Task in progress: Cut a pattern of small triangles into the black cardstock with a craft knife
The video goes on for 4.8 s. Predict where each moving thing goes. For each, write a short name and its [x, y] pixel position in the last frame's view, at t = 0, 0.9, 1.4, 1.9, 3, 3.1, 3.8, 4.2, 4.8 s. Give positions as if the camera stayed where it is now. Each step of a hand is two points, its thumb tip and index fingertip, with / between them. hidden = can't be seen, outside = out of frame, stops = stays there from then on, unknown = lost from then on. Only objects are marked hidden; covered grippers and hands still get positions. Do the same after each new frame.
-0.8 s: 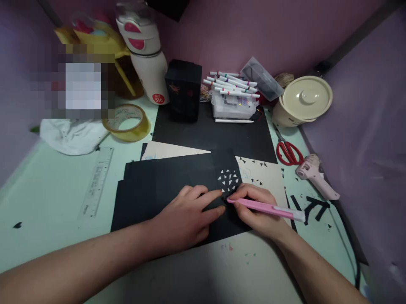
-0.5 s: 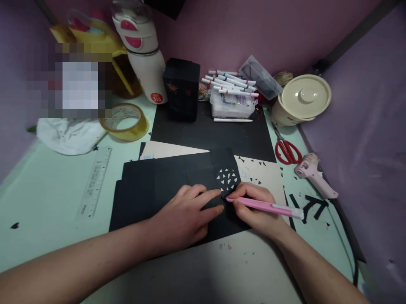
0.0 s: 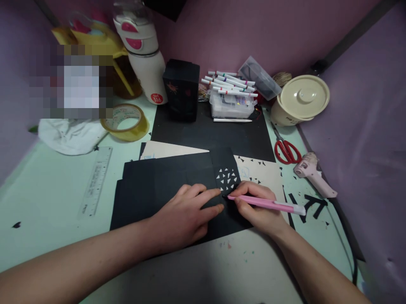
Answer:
pink craft knife: [266, 203] [264, 204] [265, 204] [264, 206] [263, 205] [263, 205] [262, 205] [263, 207] [272, 211]
black cardstock with triangle cutouts: [180, 194] [179, 194] [183, 195] [188, 203] [188, 203] [188, 203] [188, 203] [188, 203] [181, 196]
left hand: [204, 217]/[223, 209] [204, 217]/[223, 209] [204, 218]/[223, 209] [54, 124]/[58, 101] [76, 133]/[75, 105] [76, 133]/[76, 105] [77, 133]/[81, 107] [71, 127]/[80, 103] [203, 234]/[221, 219]

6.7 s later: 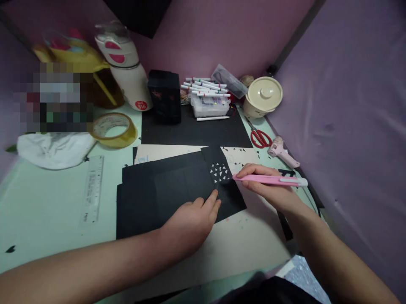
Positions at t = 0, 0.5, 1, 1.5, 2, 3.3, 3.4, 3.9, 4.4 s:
pink craft knife: [270, 180] [251, 191] [248, 192] [248, 191] [250, 189] [248, 192] [249, 193] [274, 189] [246, 199]
black cardstock with triangle cutouts: [178, 193] [175, 203] [173, 205] [174, 205] [173, 205] [183, 205] [185, 205] [176, 207] [171, 208]
left hand: [200, 219]/[218, 202] [206, 236]/[220, 215] [207, 239]/[219, 215] [206, 239]/[219, 216] [208, 239]/[220, 216] [213, 234]/[219, 216] [212, 234]/[219, 216] [205, 234]/[218, 214] [214, 230]/[217, 207]
right hand: [240, 181]/[236, 178] [229, 194]/[234, 196] [226, 195]/[230, 196] [225, 196]/[230, 197] [227, 193]/[232, 195] [225, 193]/[232, 199] [226, 193]/[232, 198] [245, 179]/[244, 185] [223, 190]/[224, 190]

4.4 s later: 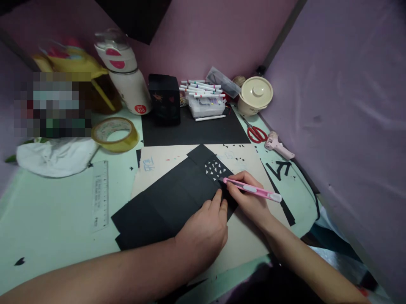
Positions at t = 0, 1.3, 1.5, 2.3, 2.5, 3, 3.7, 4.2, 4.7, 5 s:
pink craft knife: [251, 188] [246, 191] [245, 197] [238, 208] [239, 210] [241, 213] [237, 208] [240, 211] [243, 212] [260, 196]
left hand: [222, 222]/[223, 200] [216, 212]/[217, 191] [210, 208]/[216, 192] [204, 199]/[213, 185] [205, 198]/[214, 185] [206, 197]/[213, 184] [205, 198]/[213, 185] [206, 199]/[213, 184] [207, 198]/[212, 183] [203, 201]/[211, 188]
right hand: [228, 182]/[229, 183] [226, 184]/[225, 185] [224, 187]/[224, 187] [223, 189]/[224, 198] [224, 190]/[225, 200] [226, 192]/[228, 204] [224, 189]/[221, 196] [224, 190]/[225, 199] [226, 191]/[228, 201] [236, 186]/[233, 182]

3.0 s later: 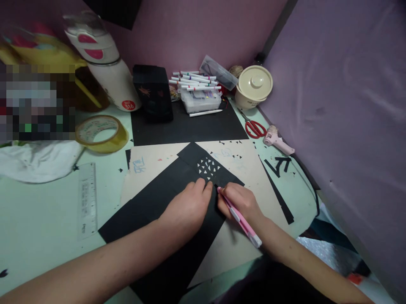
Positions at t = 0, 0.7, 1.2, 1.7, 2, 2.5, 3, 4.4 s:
pink craft knife: [238, 215] [233, 210] [236, 214] [239, 214] [258, 198] [242, 202] [242, 201] [243, 205]
right hand: [222, 193]/[224, 206] [219, 190]/[217, 198] [220, 191]/[221, 201] [222, 193]/[224, 203] [232, 188]/[229, 184] [225, 194]/[217, 190] stops

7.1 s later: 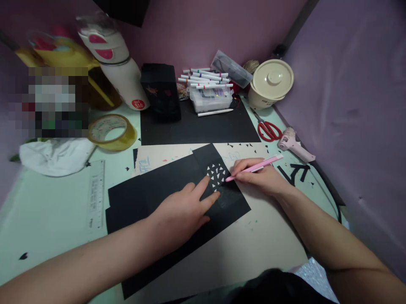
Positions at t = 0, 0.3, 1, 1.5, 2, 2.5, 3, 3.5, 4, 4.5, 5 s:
pink craft knife: [255, 167] [255, 178] [253, 178] stops
right hand: [233, 177]/[230, 176] [234, 186]/[235, 184] stops

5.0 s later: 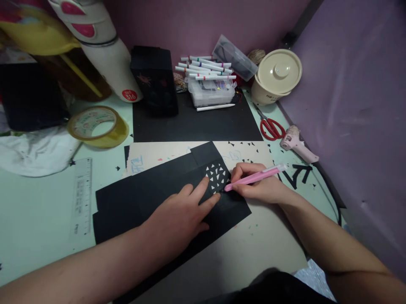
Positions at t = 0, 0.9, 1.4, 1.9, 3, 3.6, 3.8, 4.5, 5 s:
pink craft knife: [255, 177] [256, 178] [266, 176] [255, 188] [243, 213] [247, 215] [246, 215] [245, 216] [242, 212]
black cardstock with triangle cutouts: [171, 209] [172, 208] [169, 215] [168, 217] stops
left hand: [202, 225]/[218, 197] [202, 224]/[219, 196] [204, 218]/[214, 188] [205, 217]/[212, 184] stops
right hand: [236, 188]/[236, 188] [235, 187]/[237, 188] [238, 173]/[234, 175] [228, 182]/[228, 184] [223, 190]/[225, 199] [225, 193]/[233, 205] [224, 194]/[232, 206] [225, 194]/[230, 205] [222, 191]/[224, 197]

